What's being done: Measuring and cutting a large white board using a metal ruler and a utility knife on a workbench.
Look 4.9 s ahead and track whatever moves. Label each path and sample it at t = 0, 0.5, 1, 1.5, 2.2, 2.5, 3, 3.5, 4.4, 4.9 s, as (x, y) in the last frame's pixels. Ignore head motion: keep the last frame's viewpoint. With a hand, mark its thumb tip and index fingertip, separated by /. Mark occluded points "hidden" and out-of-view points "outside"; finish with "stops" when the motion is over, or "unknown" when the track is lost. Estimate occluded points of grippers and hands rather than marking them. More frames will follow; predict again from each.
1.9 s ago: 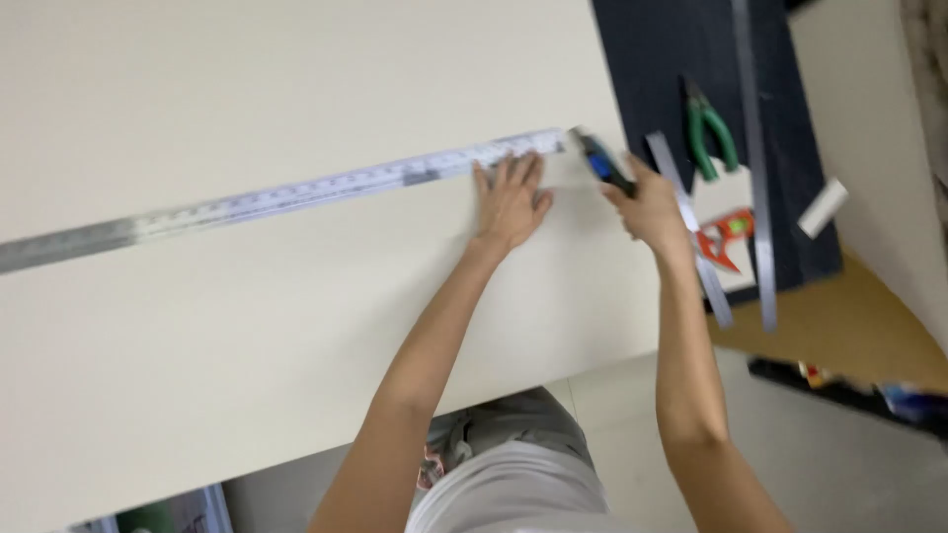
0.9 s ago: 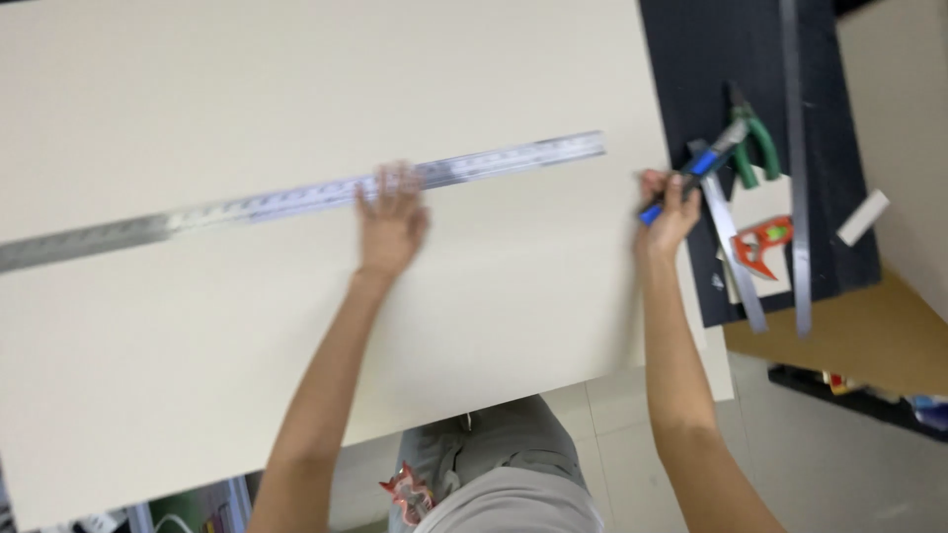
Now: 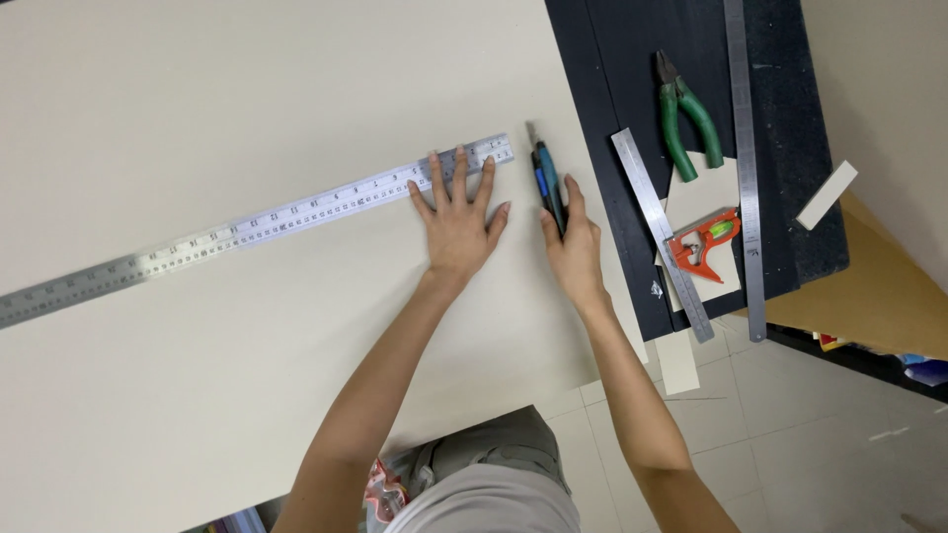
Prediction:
long steel ruler with wooden stop: (178, 258) (159, 269) (225, 395) (205, 431) (216, 448) (251, 429) (231, 449) (267, 427) (267, 430) (229, 430)
blue and black utility knife: (547, 178) (433, 162) (510, 283) (528, 329) (522, 342) (545, 346) (529, 364) (525, 351) (550, 342) (546, 327)
left hand: (507, 205)/(493, 161) (113, 284)/(59, 272) (232, 403)/(184, 395) (116, 466)/(91, 468) outside/(17, 511) (42, 506)/(49, 471) outside/(16, 485) outside/(8, 502) outside/(19, 503) (305, 400)/(310, 374)
right hand: (544, 211)/(569, 175) (454, 195)/(460, 167) (528, 308)/(526, 280) (532, 354)/(541, 323) (523, 372)/(540, 339) (546, 374)/(558, 338) (533, 388)/(540, 355) (525, 378)/(539, 347) (544, 363)/(578, 350) (544, 353)/(559, 327)

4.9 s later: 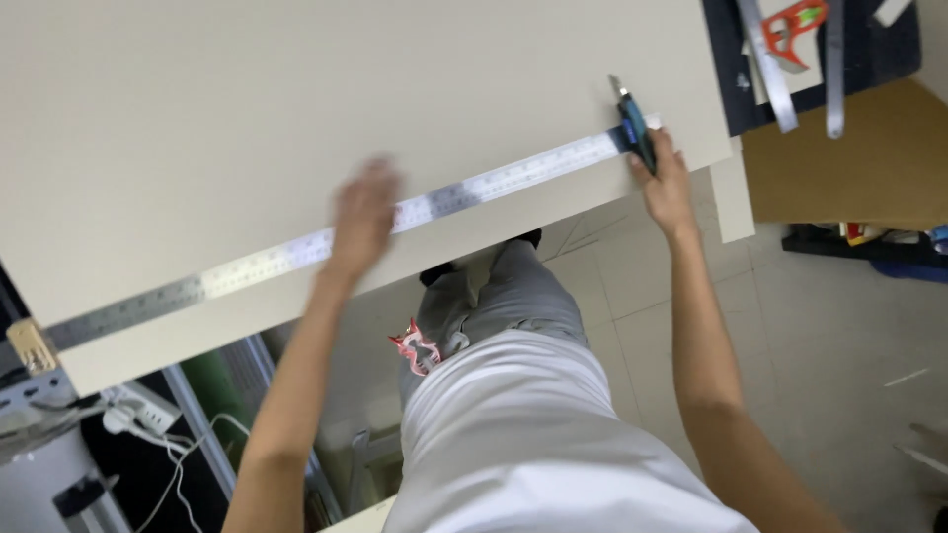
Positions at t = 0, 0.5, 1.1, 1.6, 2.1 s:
long steel ruler with wooden stop: (304, 250) (346, 236) (380, 220) (337, 235) (324, 254)
blue and black utility knife: (634, 126) (698, 144) (690, 161) (778, 166) (691, 180)
left hand: (392, 202)/(395, 178) (645, 163)/(636, 116) (653, 158)/(639, 108) (396, 240)/(383, 181) (270, 286)/(250, 269)
right hand: (633, 151)/(646, 127) (691, 176)/(712, 136) (696, 201)/(693, 159) (770, 177)/(758, 172) (680, 193)/(670, 184)

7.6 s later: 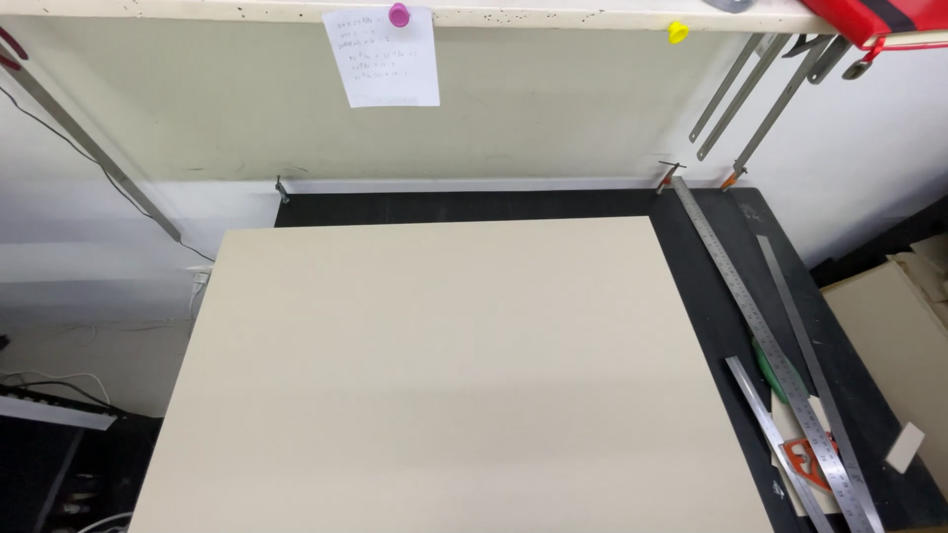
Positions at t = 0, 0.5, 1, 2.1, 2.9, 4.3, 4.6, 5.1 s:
medium steel ruler: (821, 378) (821, 378) (821, 378) (821, 378) (860, 370) (778, 390) (640, 396) (631, 385)
blue and black utility knife: hidden hidden outside (875, 468) (878, 456) (860, 454) (702, 495) (654, 437)
large white board: (444, 385) (444, 385) (432, 397) (486, 374) (482, 369) (431, 376) (389, 349) (354, 352)

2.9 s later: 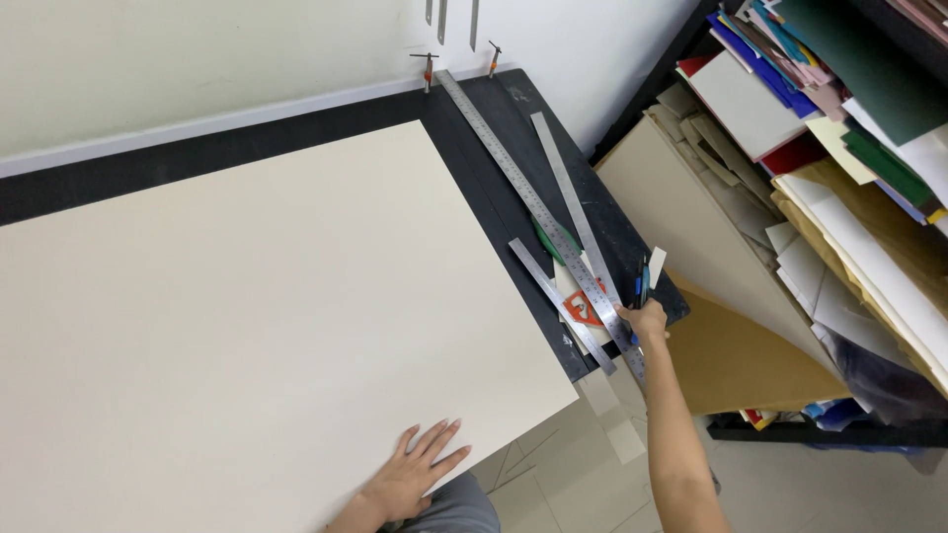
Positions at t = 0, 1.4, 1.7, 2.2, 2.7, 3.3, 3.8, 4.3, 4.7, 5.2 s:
medium steel ruler: (582, 225) (485, 274) (343, 333) (332, 324) (287, 269) (330, 234) (316, 213) (313, 210) (319, 198) (328, 187)
blue and black utility knife: (641, 286) (617, 293) (505, 379) (454, 346) (415, 316) (396, 279) (386, 273) (385, 269) stops
large white board: (252, 348) (221, 372) (159, 361) (110, 382) (176, 351) stops
left hand: (426, 498)/(469, 448) (515, 443)/(541, 420) (448, 418)/(474, 391) (397, 458)/(456, 432) (320, 392)/(329, 367) (364, 261)/(350, 219) (362, 258)/(339, 211) (365, 261)/(340, 210) (366, 257)/(338, 203) (366, 255)/(340, 201)
right hand: (614, 306)/(632, 313) (599, 330)/(608, 321) (493, 433)/(496, 391) (441, 387)/(447, 372) (399, 345)/(404, 328) (399, 299)/(399, 268) (399, 299)/(391, 268) stops

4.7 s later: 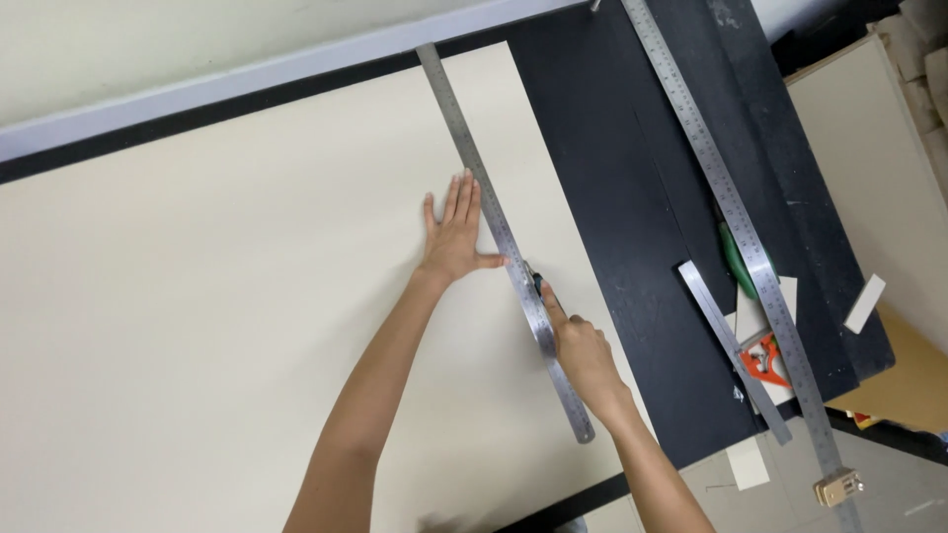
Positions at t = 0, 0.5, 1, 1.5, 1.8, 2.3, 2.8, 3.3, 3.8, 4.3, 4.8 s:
blue and black utility knife: (539, 286) (538, 283) (535, 287) (536, 287) (547, 272) (479, 69) (455, 73) (524, 246) (506, 128) (457, 71) (517, 239)
right hand: (564, 331)/(546, 290) (559, 330)/(539, 288) (568, 341)/(537, 286) (565, 341)/(538, 288) (574, 298)/(546, 271) (487, 96)/(492, 68) (483, 93)/(460, 59) (551, 293)/(530, 253) (514, 160)/(503, 120) (485, 97)/(464, 56) (561, 280)/(524, 236)

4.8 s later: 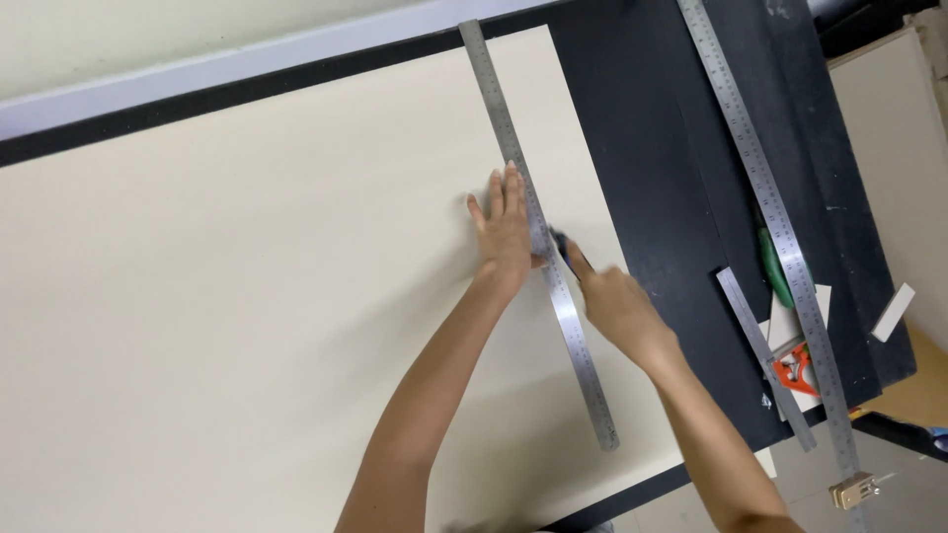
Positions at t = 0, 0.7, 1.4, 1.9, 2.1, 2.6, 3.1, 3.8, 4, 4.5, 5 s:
blue and black utility knife: (563, 247) (497, 53) (595, 303) (608, 104) (596, 87) (514, 97) (514, 64) (532, 115) (539, 49) (497, 57) (559, 125)
right hand: (610, 293)/(569, 243) (527, 79)/(503, 36) (617, 335)/(599, 314) (592, 120)/(614, 120) (586, 118)/(604, 113) (518, 91)/(511, 89) (523, 89)/(519, 50) (532, 111)/(513, 105) (546, 47)/(522, 22) (506, 76)/(498, 49) (548, 130)/(533, 121)

